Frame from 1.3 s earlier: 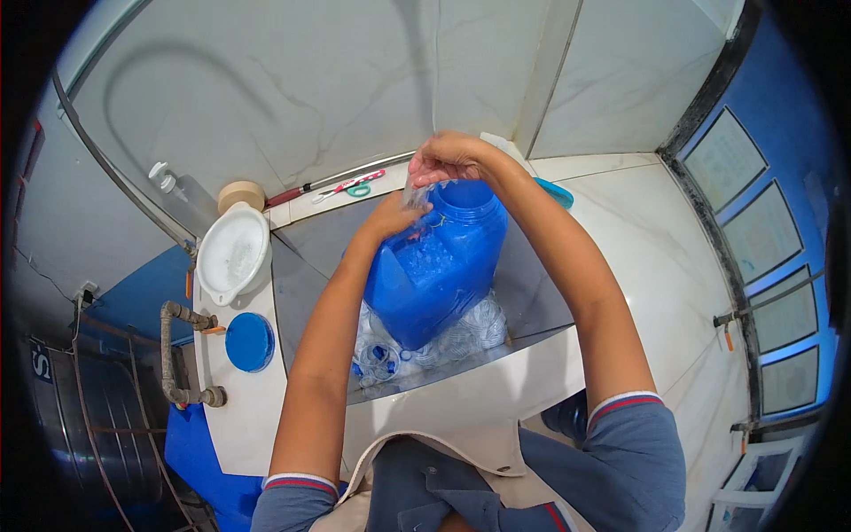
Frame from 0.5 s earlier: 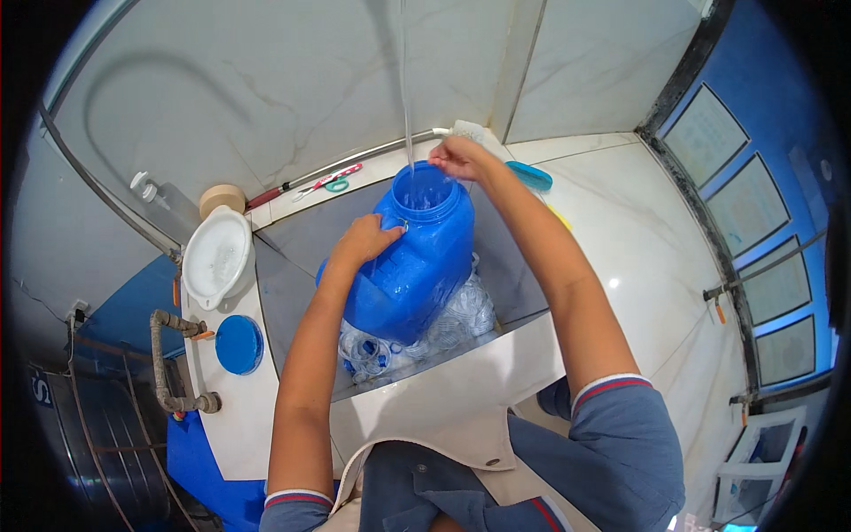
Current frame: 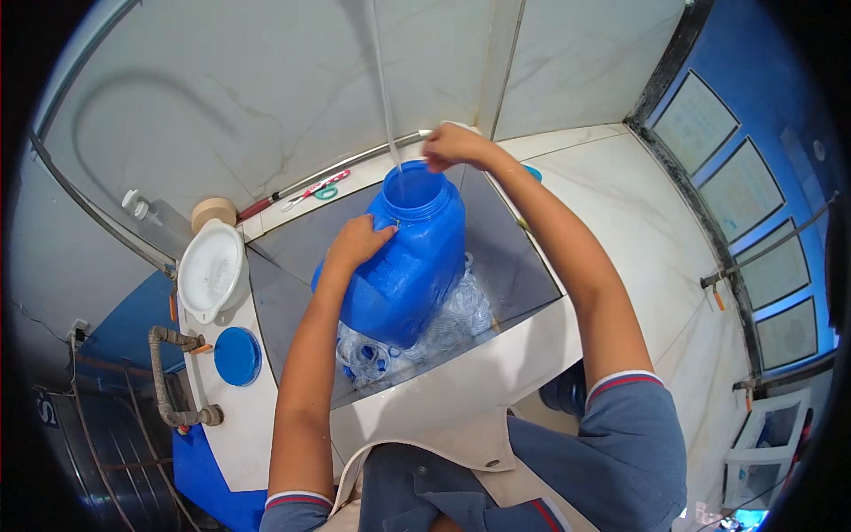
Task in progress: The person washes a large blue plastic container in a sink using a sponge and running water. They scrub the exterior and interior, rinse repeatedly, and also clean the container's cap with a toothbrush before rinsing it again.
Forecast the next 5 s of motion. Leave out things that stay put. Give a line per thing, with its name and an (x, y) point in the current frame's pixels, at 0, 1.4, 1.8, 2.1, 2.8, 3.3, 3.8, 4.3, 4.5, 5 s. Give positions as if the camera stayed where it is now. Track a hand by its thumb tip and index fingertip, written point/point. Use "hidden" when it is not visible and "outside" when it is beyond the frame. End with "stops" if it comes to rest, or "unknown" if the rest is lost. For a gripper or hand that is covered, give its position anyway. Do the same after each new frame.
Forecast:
large blue plastic jerrycan: (399, 259) (345, 262) (332, 249) (313, 226) (278, 239) (301, 245) (375, 224) (395, 235) (394, 271) (408, 267)
left hand: (396, 227)/(375, 223) (297, 327)/(310, 327) (271, 354)/(300, 340) (234, 359)/(261, 340) (183, 381)/(211, 355) (140, 385)/(170, 344) (174, 207)/(225, 107) (187, 195)/(197, 179) (302, 216)/(280, 199) (409, 250)/(392, 239)
right hand: (435, 152)/(437, 161) (343, 169)/(341, 129) (336, 101)/(371, 90) (345, 80)/(385, 78) (335, 95)/(371, 93) (403, 149)/(409, 138) (401, 246)/(397, 238) (485, 209)/(477, 200) (450, 206)/(459, 185) (411, 191)/(410, 187)

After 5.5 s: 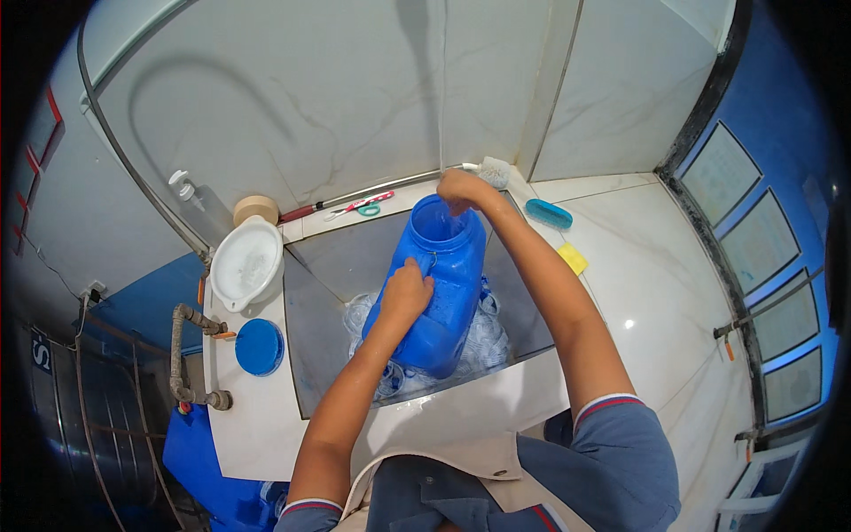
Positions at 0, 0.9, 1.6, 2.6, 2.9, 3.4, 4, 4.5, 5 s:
large blue plastic jerrycan: (431, 290) (439, 277) (411, 291) (344, 266) (353, 253) (351, 275) (340, 267) (394, 231) (426, 227)
left hand: (427, 279)/(409, 270) (440, 226)/(438, 219) (410, 243)/(407, 262) (253, 366)/(281, 352) (260, 368)/(284, 353) (246, 374)/(272, 360) (185, 346)/(203, 319) (196, 227)/(211, 212) (200, 315)/(203, 318)
right hand: (447, 204)/(450, 203) (422, 175)/(418, 182) (417, 248)/(404, 218) (382, 129)/(410, 117) (398, 116)/(420, 111) (399, 132)/(428, 135) (442, 199)/(450, 178) (430, 277)/(430, 263) (431, 285)/(430, 273)

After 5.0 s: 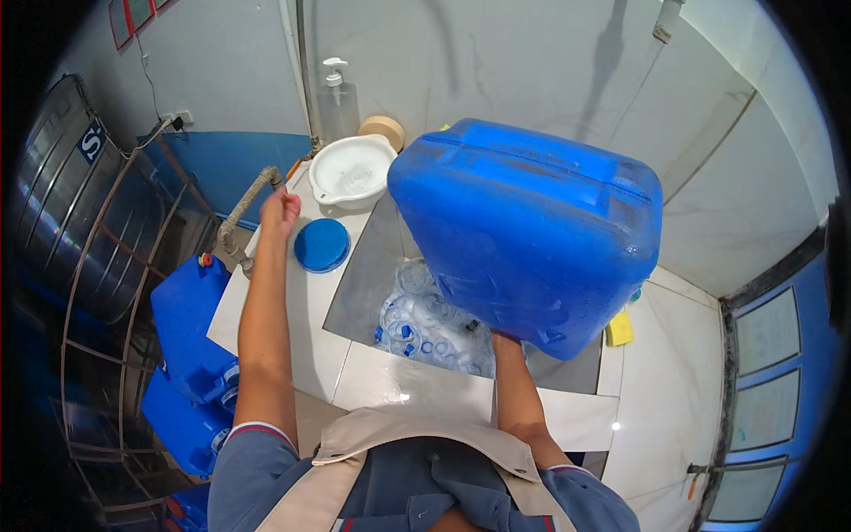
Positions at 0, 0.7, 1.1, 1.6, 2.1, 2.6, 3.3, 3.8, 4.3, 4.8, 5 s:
large blue plastic jerrycan: (529, 233) (546, 242) (542, 240) (545, 240) (543, 235) (561, 232) (524, 286) (526, 283) (518, 288) (456, 275) (428, 261)
teal scrub brush: (636, 295) (636, 295) (636, 295) (636, 295) (636, 295) (636, 295) (636, 295) (636, 295) (636, 295) (636, 295) (616, 268)
left hand: (287, 185)/(288, 189) (269, 176)/(275, 179) (269, 177)/(275, 182) (272, 179)/(281, 183) (322, 199)/(311, 197) (350, 199)/(371, 186) (534, 293)/(546, 269) (548, 263)/(551, 240) (518, 272)/(519, 257) (394, 266)/(390, 257) (360, 270)/(356, 267)
right hand: (506, 283)/(509, 274) (516, 287)/(517, 278) (517, 286)/(517, 277) (517, 286)/(516, 277) (519, 284)/(517, 274) (539, 295)/(546, 282) (548, 276)/(563, 264) (552, 209)/(544, 215) (553, 203)/(547, 208) (586, 238)/(585, 230) (621, 274)/(626, 268)

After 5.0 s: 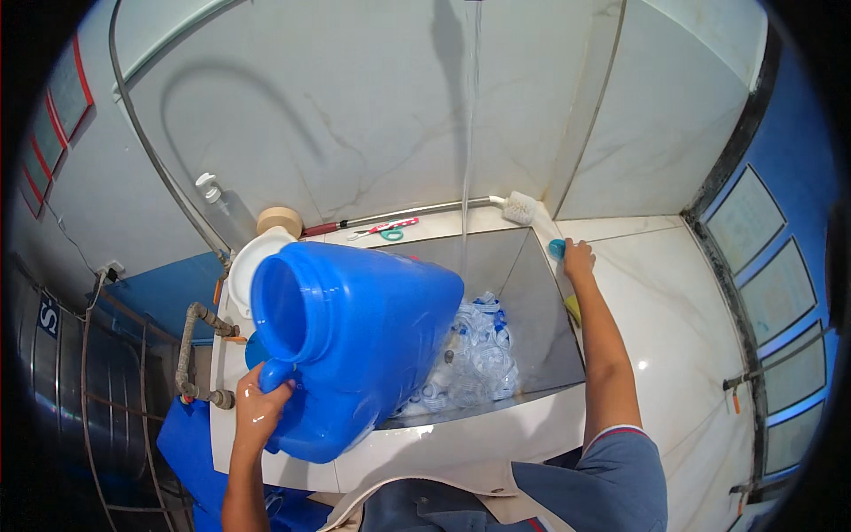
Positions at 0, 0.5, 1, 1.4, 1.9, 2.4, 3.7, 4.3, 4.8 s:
large blue plastic jerrycan: (356, 343) (360, 354) (365, 352) (373, 347) (381, 347) (368, 350) (469, 312) (469, 336) (485, 366)
left hand: (298, 378)/(295, 376) (282, 404)/(278, 404) (288, 405)/(279, 408) (294, 413)/(283, 412) (303, 412)/(291, 408) (292, 413)/(282, 407) (475, 272)/(469, 255) (411, 304)/(422, 289) (302, 337)/(262, 324)
right hand: (573, 248)/(576, 239) (446, 317)/(436, 321) (454, 313)/(444, 319) (450, 321)/(441, 327) (462, 306)/(453, 314) (466, 306)/(457, 313) (467, 223)/(462, 231) (483, 283)/(491, 295) (516, 341)/(512, 340)

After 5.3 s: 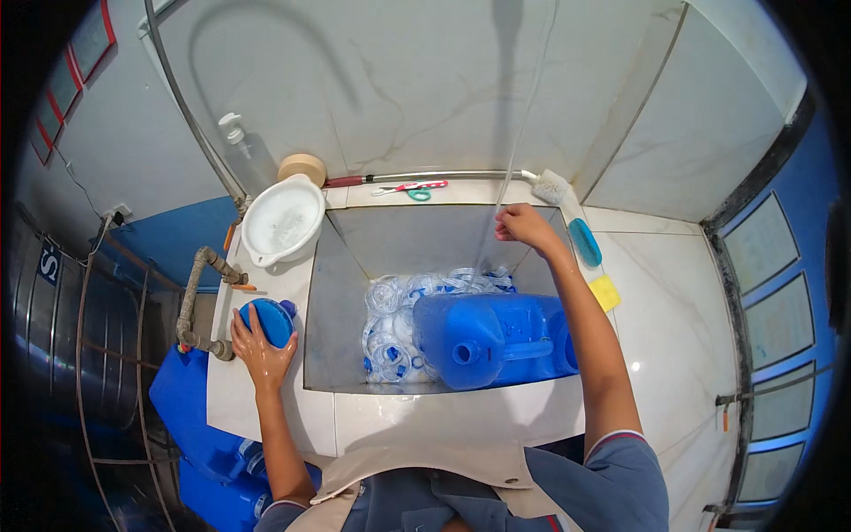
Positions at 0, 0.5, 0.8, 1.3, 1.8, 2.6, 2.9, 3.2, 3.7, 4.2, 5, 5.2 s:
large round blue lid: (265, 326) (463, 225) (480, 233) (483, 236) (489, 245) (490, 221) (499, 223) (510, 215) (482, 224) (527, 198) (536, 248) (529, 254)
small dark blue screw cap: hidden (292, 308) (292, 308) (292, 308) (292, 308) (292, 308) (292, 308) (292, 308) (284, 305) (410, 248) (506, 215) (505, 208)
left hand: (297, 333)/(253, 302) (486, 236)/(444, 199) (475, 202)/(484, 224) (468, 213)/(482, 230) (489, 218)/(491, 222) (487, 230)/(482, 226) (493, 240)/(489, 233) (459, 241)/(459, 224) (294, 303)/(286, 293) (395, 236)/(400, 233) (505, 210)/(509, 209) (505, 205)/(508, 205)
right hand: (502, 215)/(497, 221) (497, 189)/(491, 196) (498, 189)/(492, 199) (495, 180)/(489, 187) (498, 186)/(492, 193) (498, 184)/(491, 192) (508, 232)/(495, 221) (499, 249)/(485, 234) (495, 251)/(477, 233) (497, 221)/(496, 202) (529, 236)/(529, 235) (521, 240)/(518, 237)

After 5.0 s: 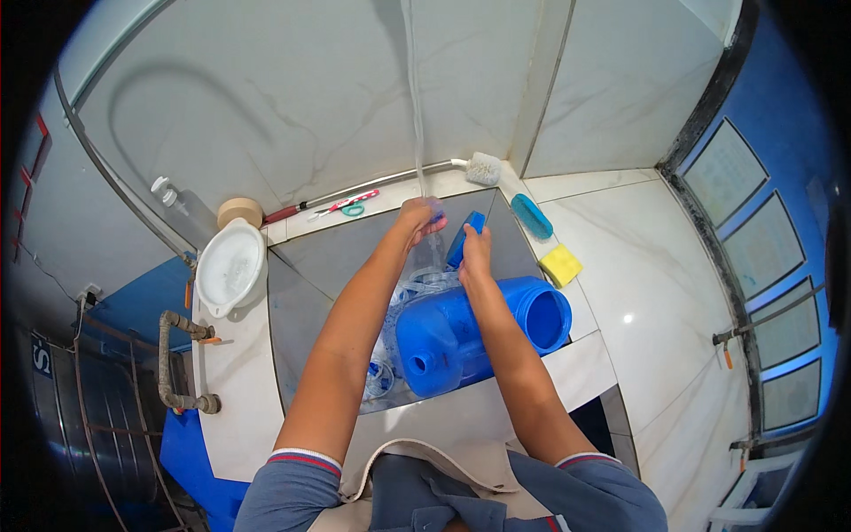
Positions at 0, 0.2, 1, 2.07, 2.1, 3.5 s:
large blue plastic jerrycan: (476, 334) (476, 334) (476, 334) (476, 334) (476, 334) (441, 322)
large round blue lid: (465, 239) (461, 245) (423, 203) (413, 203) (413, 204) (499, 296)
small dark blue screw cap: (435, 210) (432, 204) (418, 365) (416, 362) (420, 362) (362, 348)
left hand: (439, 204)/(443, 202) (437, 199)/(441, 198) (431, 369)/(411, 355) (438, 378)/(427, 363) (430, 369)/(417, 360) (444, 333)/(433, 319)
right hand: (469, 224)/(470, 223) (461, 230)/(459, 227) (430, 239)/(413, 227) (427, 221)/(417, 210) (422, 217)/(414, 206) (479, 302)/(484, 260)

